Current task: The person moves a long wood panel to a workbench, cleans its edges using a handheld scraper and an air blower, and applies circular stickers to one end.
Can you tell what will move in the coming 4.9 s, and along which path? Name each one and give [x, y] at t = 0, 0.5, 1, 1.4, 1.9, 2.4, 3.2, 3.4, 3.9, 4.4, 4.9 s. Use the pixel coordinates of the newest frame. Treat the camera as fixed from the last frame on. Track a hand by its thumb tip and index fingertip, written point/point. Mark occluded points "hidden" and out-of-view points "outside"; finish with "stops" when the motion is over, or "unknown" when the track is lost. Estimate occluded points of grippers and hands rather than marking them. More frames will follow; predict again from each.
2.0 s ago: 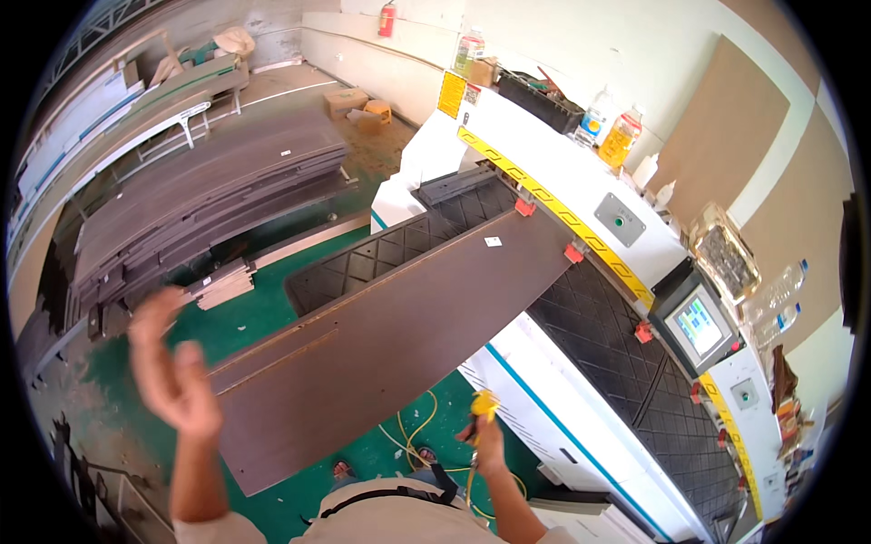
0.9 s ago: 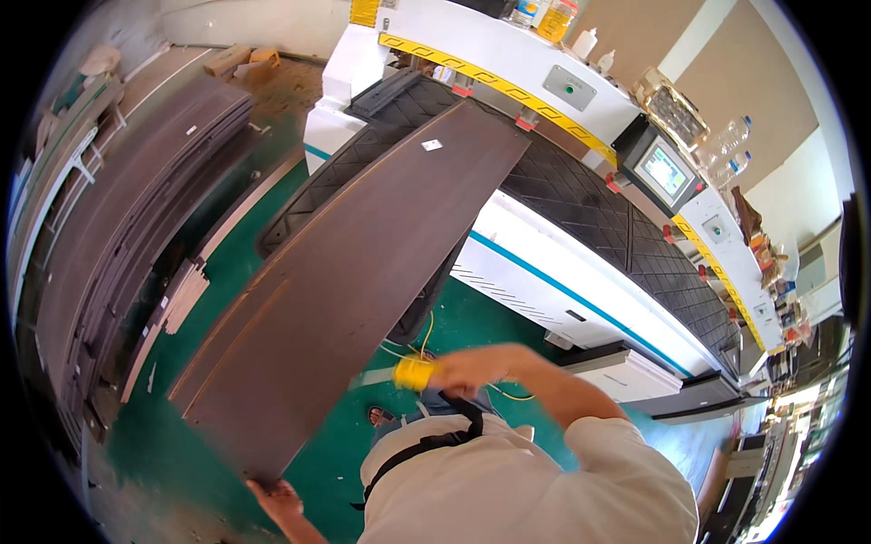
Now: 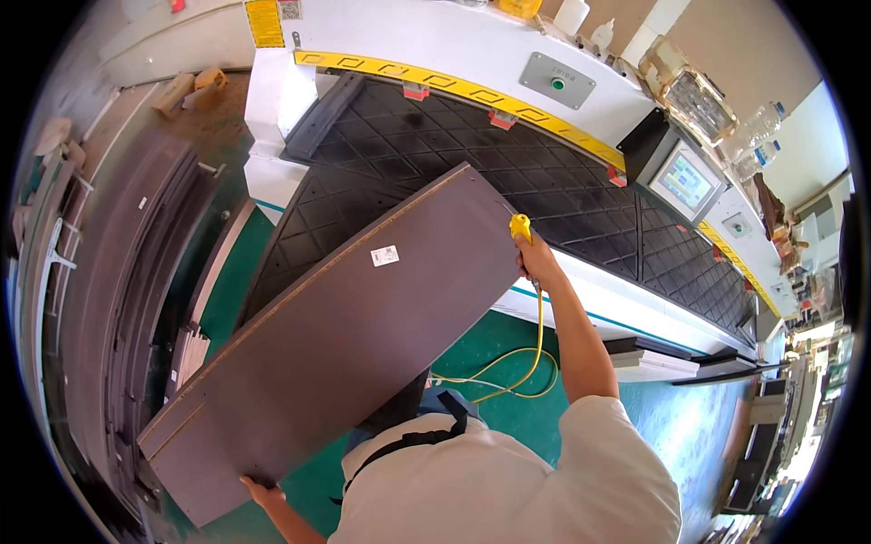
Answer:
long brown grooved wood panel: [333, 340] [334, 358] [342, 347] [409, 418] [465, 408] [441, 409] [340, 347] [346, 334] [363, 310] [381, 283] [388, 282]
yellow air blow gun with hose: [520, 228] [559, 299] [580, 384] [593, 514] outside outside [463, 469] [456, 394] [446, 282] [461, 264] [544, 215]
left hand: [237, 472]/[249, 468] [197, 422]/[211, 424] [192, 339]/[202, 346] [308, 421]/[305, 419] [459, 511]/[454, 496] outside/[393, 537] [275, 521]/[281, 514] [276, 523]/[281, 518] [277, 522]/[283, 513] [295, 508]/[294, 506] [299, 488]/[295, 491]
right hand: [518, 233]/[518, 246] [547, 312]/[546, 310] [570, 390]/[575, 386] [583, 515]/[578, 514] outside outside [461, 480]/[460, 472] [453, 407]/[451, 409] [444, 294]/[449, 302] [456, 278]/[458, 287] [543, 236]/[534, 232]

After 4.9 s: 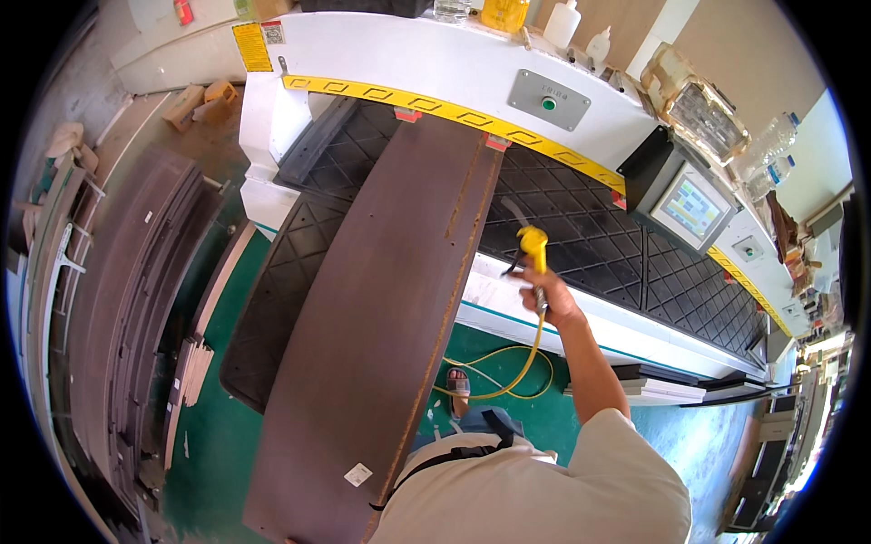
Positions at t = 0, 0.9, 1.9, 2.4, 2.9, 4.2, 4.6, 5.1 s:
long brown grooved wood panel: [378, 306] [377, 296] [375, 296] [383, 257] [376, 275] [327, 428] [335, 418] [363, 367]
yellow air blow gun with hose: [532, 245] [559, 161] [546, 268] [681, 397] [525, 377] [357, 518] [428, 488] [408, 505]
left hand: [284, 501]/[282, 504] [284, 485]/[278, 488] [278, 476]/[264, 478] [335, 344]/[311, 330] [356, 314]/[338, 298] [248, 511]/[246, 505] [239, 520]/[241, 508] [244, 504]/[242, 498]
right hand: [530, 268]/[522, 262] [532, 198]/[541, 172] [528, 282]/[530, 286] [670, 389]/[665, 394] [545, 379]/[543, 403] [370, 526]/[384, 520] [439, 497]/[440, 494] [426, 512]/[444, 514]

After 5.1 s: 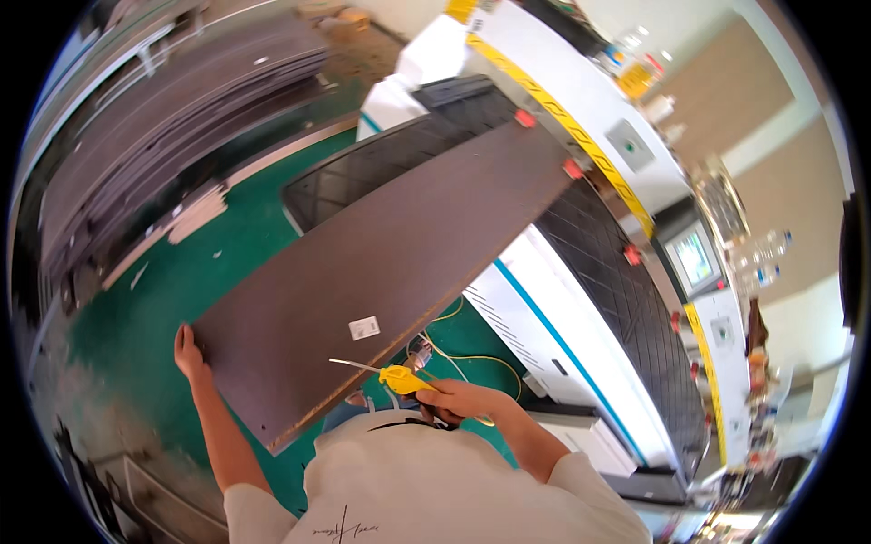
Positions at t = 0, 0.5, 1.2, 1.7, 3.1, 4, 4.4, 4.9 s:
yellow air blow gun with hose: [400, 379] [511, 345] [513, 343] [564, 363] [533, 337] [552, 345] [384, 394] [317, 395]
left hand: [186, 324]/[186, 321] [180, 320]/[178, 322] [181, 318]/[180, 318] [183, 318]/[181, 318] [183, 318]/[181, 319] [192, 346]/[195, 346] [235, 414]/[246, 410] [264, 435]/[272, 430]
right hand: [418, 391]/[426, 408] [506, 354]/[490, 352] [507, 349]/[494, 351] [559, 363]/[545, 359] [533, 345]/[515, 341] [544, 349]/[531, 345] [402, 404]/[416, 409] [334, 402]/[346, 400]

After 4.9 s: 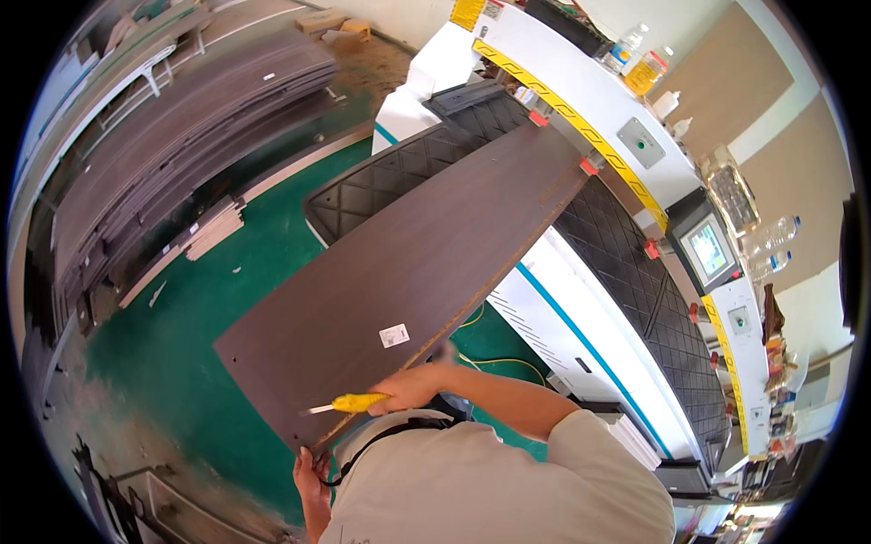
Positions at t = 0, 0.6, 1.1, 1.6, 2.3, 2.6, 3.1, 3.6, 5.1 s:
long brown grooved wood panel: [408, 272] [372, 282] [404, 251] [342, 290] [334, 288] [327, 323] [271, 440] outside outside
yellow air blow gun with hose: [354, 403] [592, 242] [564, 193] [554, 163] [550, 153] hidden hidden hidden hidden
left hand: [300, 446]/[306, 440] [167, 428]/[177, 422] [228, 390]/[239, 389] [287, 365]/[308, 372] [279, 370]/[297, 377] [277, 396]/[296, 398] [306, 504]/[307, 471] outside outside
right hand: [371, 408]/[382, 405] [583, 245]/[576, 258] [563, 197]/[558, 211] [544, 175]/[543, 172] [539, 158]/[538, 165] [522, 188]/[519, 192] [400, 337]/[399, 332] [411, 493]/[405, 482] outside

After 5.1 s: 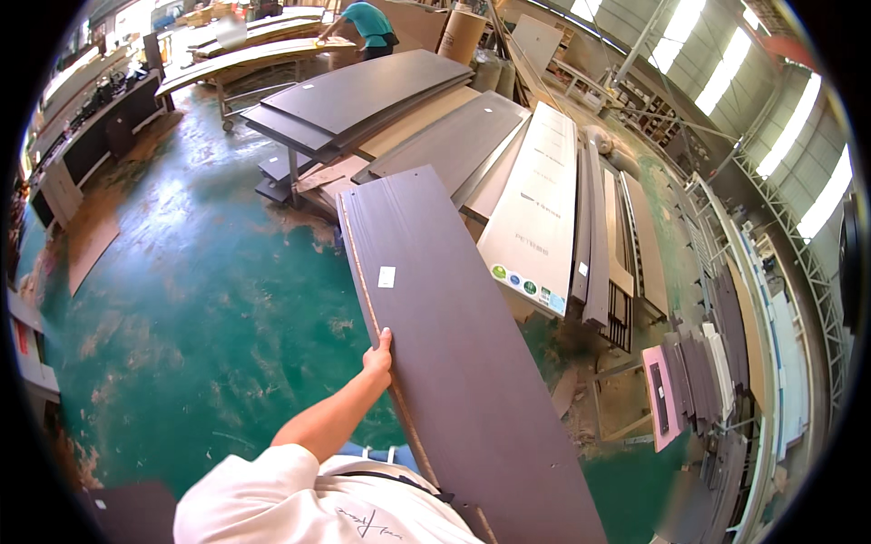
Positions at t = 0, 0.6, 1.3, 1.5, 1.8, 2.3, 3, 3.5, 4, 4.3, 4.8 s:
long brown grooved wood panel: [463, 354] [457, 286] [447, 146] [445, 129] [443, 138] [450, 145] hidden hidden hidden hidden hidden
yellow air blow gun with hose: hidden [560, 526] [466, 268] [444, 224] [411, 260] [342, 463] [384, 503] [465, 533] outside outside [706, 541]
left hand: [391, 324]/[388, 342] [413, 238]/[407, 243] [388, 192]/[379, 200] [385, 163]/[379, 172] [378, 176]/[369, 163] [382, 167]/[375, 158] [473, 366]/[472, 367] [563, 442]/[557, 441] [607, 460]/[604, 460] [622, 484]/[618, 483] [665, 497]/[662, 499]
right hand: [556, 466]/[546, 465] [545, 501]/[536, 501] [448, 262]/[446, 264] [428, 220]/[428, 223] [404, 261]/[405, 267] [327, 438]/[330, 440] [384, 482]/[374, 483] [470, 522]/[468, 517] outside outside [706, 540]/[702, 538]

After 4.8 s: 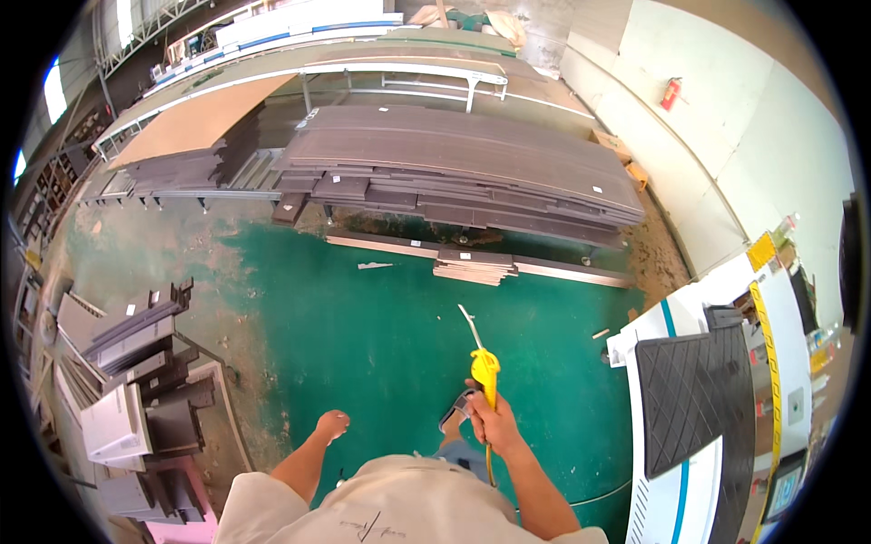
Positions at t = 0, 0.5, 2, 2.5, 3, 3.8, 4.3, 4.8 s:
yellow air blow gun with hose: [485, 370] [514, 240] [616, 177] [621, 187] [625, 186] [626, 202] [606, 275] [567, 311]
long plain brown wood panel: [456, 125] [456, 125] [456, 125] [503, 151] [503, 157] [486, 156] [471, 185] [459, 212]
left hand: [347, 416]/[351, 419] [415, 365]/[414, 369] [547, 239]/[543, 246] [544, 233]/[535, 240] [529, 243]/[523, 250] [538, 241]/[534, 247] [481, 206]/[477, 222] [431, 225]/[421, 245]
right hand: [478, 392]/[468, 384] [516, 249]/[512, 255] [614, 178]/[615, 182] [619, 188]/[623, 190] [623, 186]/[626, 187] [622, 203]/[626, 205] [596, 276]/[598, 278] [554, 301]/[555, 315]

